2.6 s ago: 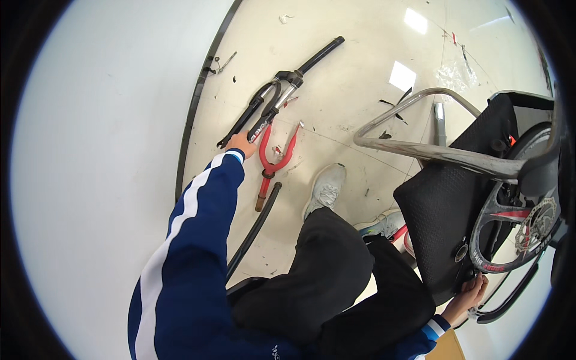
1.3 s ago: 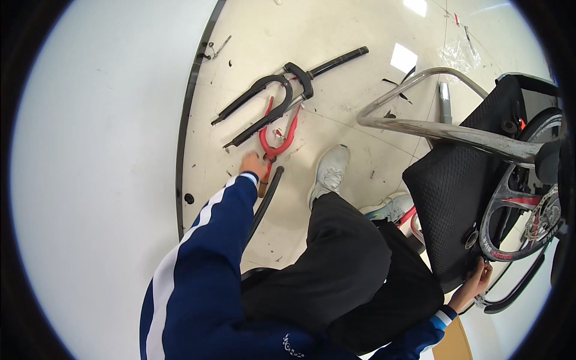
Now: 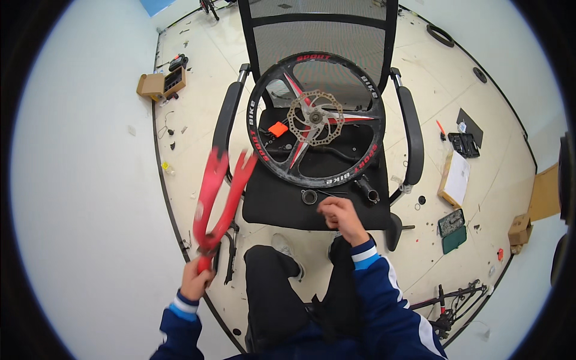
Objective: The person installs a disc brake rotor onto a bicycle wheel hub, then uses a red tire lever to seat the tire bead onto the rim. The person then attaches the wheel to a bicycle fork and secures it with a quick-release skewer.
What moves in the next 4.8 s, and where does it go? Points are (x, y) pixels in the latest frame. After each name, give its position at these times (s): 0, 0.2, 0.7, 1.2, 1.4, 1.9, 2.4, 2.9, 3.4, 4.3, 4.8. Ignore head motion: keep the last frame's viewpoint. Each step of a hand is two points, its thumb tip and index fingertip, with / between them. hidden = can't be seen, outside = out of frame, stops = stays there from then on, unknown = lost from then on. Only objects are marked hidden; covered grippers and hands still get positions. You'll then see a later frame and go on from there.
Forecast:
red rigid fork: (212, 232) (292, 178) (445, 165) (458, 211) (459, 214) (446, 213) (500, 137) (365, 156) (377, 147) (418, 114) (385, 216)
three-spoke wheel with brake rotor: (316, 119) (316, 119) (315, 119) (314, 121) (317, 119) (277, 156) (300, 192) (308, 206) (322, 212) (277, 150) (275, 151)
left hand: (211, 273)/(212, 270) (298, 238)/(302, 228) (357, 118)/(347, 106) (369, 74)/(366, 83) (365, 63)/(363, 72) (275, 106)/(262, 116) (331, 184)/(318, 188) (347, 208)/(322, 210) (329, 262)/(321, 234) (236, 162)/(230, 148) (234, 169)/(228, 155)
right hand: (325, 209)/(321, 210) (312, 215)/(308, 207) (426, 195)/(425, 193) (437, 238)/(437, 239) (439, 241)/(439, 242) (442, 243)/(445, 236) (552, 168)/(557, 151) (435, 133)/(417, 115) (431, 124)/(419, 119) (451, 144)/(459, 136) (385, 246)/(385, 246)

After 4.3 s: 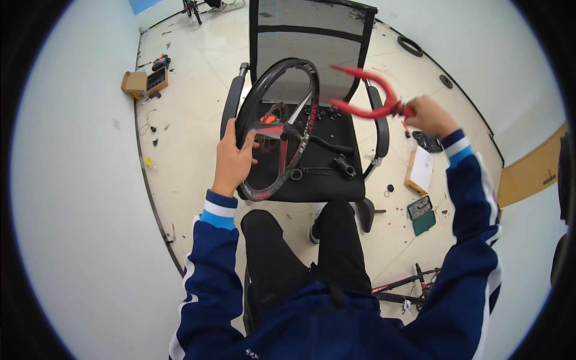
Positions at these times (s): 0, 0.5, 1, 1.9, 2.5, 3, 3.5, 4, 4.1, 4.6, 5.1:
red rigid fork: (385, 104) (365, 182) (350, 202) (328, 196) (414, 216) (364, 221) (352, 217) (358, 218) stops
three-spoke wheel with brake rotor: (279, 130) (281, 130) (295, 134) (290, 130) (278, 131) (265, 133) (258, 136) (249, 131) (251, 133) (273, 128) (283, 130)
left hand: (256, 130)/(247, 122) (255, 134)/(246, 127) (282, 137)/(267, 130) (292, 150)/(285, 141) (251, 146)/(236, 133) (236, 148)/(229, 148) (251, 138)/(249, 145) (236, 144)/(224, 139) (236, 146)/(226, 145) (240, 142)/(227, 130) (245, 140)/(238, 132)
right hand: (410, 122)/(416, 118) (367, 207)/(367, 208) (345, 226)/(351, 233) (318, 224)/(325, 224) (394, 224)/(394, 229) (352, 233)/(355, 234) (348, 236)/(354, 235) (333, 229)/(339, 233) (333, 230)/(338, 235) (333, 237)/(340, 244) (346, 243)/(347, 241)

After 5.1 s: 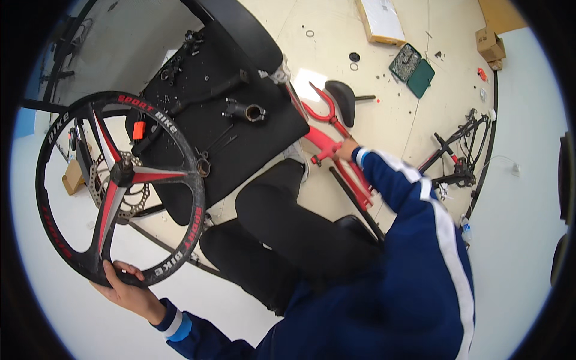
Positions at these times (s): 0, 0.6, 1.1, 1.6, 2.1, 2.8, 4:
three-spoke wheel with brake rotor: (121, 180) (112, 196) (114, 192) (110, 210) (105, 214) (106, 225) (102, 211)
red bicycle frame: (326, 146) (371, 131) (427, 133) hidden hidden hidden hidden
left hand: (104, 264)/(97, 258) (105, 251)/(98, 249) (108, 230)/(98, 225) (117, 234)/(103, 229) (119, 237)/(104, 232) (117, 237)/(103, 235) (124, 240)/(110, 236)
right hand: (330, 158)/(331, 153) (408, 136)/(413, 131) (481, 199)/(483, 188) unknown

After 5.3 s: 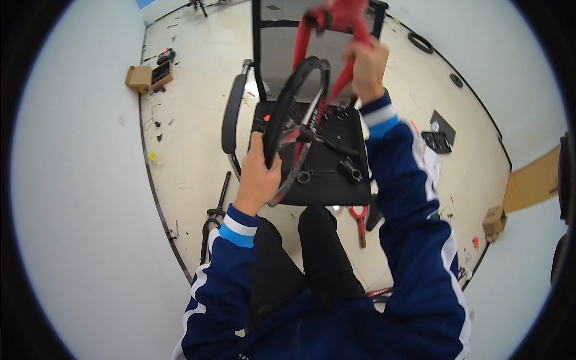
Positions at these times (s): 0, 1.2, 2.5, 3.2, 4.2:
black suspension fork: (215, 216) (215, 216) (215, 216) (214, 226) (104, 174)
three-spoke wheel with brake rotor: (295, 132) (287, 126) (315, 127) (313, 131) (271, 135)
red bicycle frame: (344, 18) (361, 206) stops
left hand: (274, 154)/(267, 141) (263, 156)/(242, 133) (210, 211)/(210, 213) (218, 253)/(216, 256) (154, 239)/(155, 247)
right hand: (348, 47)/(345, 49) (362, 225)/(365, 229) (347, 118)/(359, 110) (350, 139)/(356, 137) (227, 169)/(241, 151)

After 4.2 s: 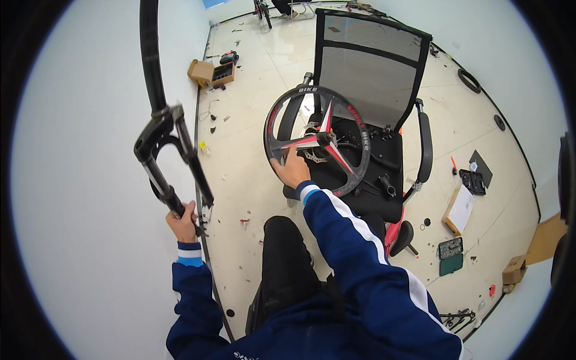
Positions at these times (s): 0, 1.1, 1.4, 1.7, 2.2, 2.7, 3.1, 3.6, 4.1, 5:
black suspension fork: (165, 135) (144, 150) (126, 148) (124, 65) (312, 14) (344, 21) (351, 23) (356, 47) (358, 53) (347, 54)
three-spoke wheel with brake rotor: (319, 140) (323, 142) (307, 133) (338, 140) (362, 140) (360, 140) (360, 140) (356, 137) (351, 138) (341, 142)
left hand: (192, 203)/(190, 210) (198, 203)/(195, 210) (186, 203)/(183, 209) (196, 154)/(191, 161) (313, 65)/(306, 69) (339, 60)/(329, 63) (344, 92)/(338, 93) (339, 114)/(334, 112) (339, 116)/(338, 115) (327, 117)/(326, 116)
right hand: (274, 161)/(290, 149) (282, 181)/(292, 181) (282, 161)/(295, 165) (329, 158)/(336, 166) (358, 163)/(364, 168) (353, 165)/(363, 173) (355, 164)/(365, 169) (355, 167)/(359, 167) (350, 168)/(355, 168) (360, 100)/(371, 97)

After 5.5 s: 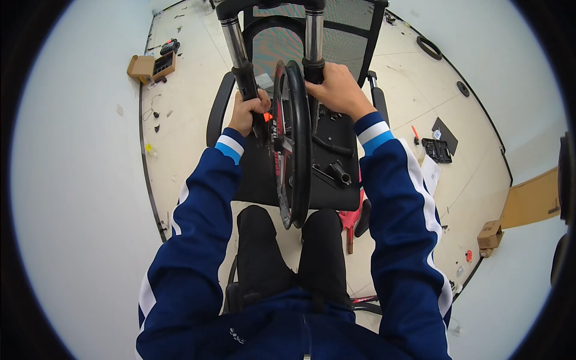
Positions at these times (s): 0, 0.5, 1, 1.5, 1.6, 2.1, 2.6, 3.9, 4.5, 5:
black suspension fork: (275, 27) (268, 35) (240, 37) (238, 44) (236, 44) (275, 48) (256, 43) (307, 33) (336, 36) (348, 37)
three-spoke wheel with brake rotor: (292, 144) (284, 153) (270, 160) (271, 161) (272, 159) (280, 148) (277, 148) (285, 149) (290, 140) (293, 135)
left hand: (260, 109)/(260, 108) (250, 113)/(249, 113) (230, 115)/(233, 123) (238, 118)/(242, 122) (238, 119)/(243, 120) (256, 121)/(259, 122) (248, 115)/(251, 116) (275, 109)/(271, 116) (293, 115)/(286, 115) (304, 112)/(301, 110)
right hand: (301, 83)/(313, 79) (302, 98)/(319, 88) (281, 110)/(306, 107) (292, 125)/(299, 106) (292, 126)/(298, 104) (302, 121)/(305, 108) (325, 121)/(317, 117) (301, 147)/(317, 147) (322, 130)/(331, 128) (336, 124)/(340, 117)

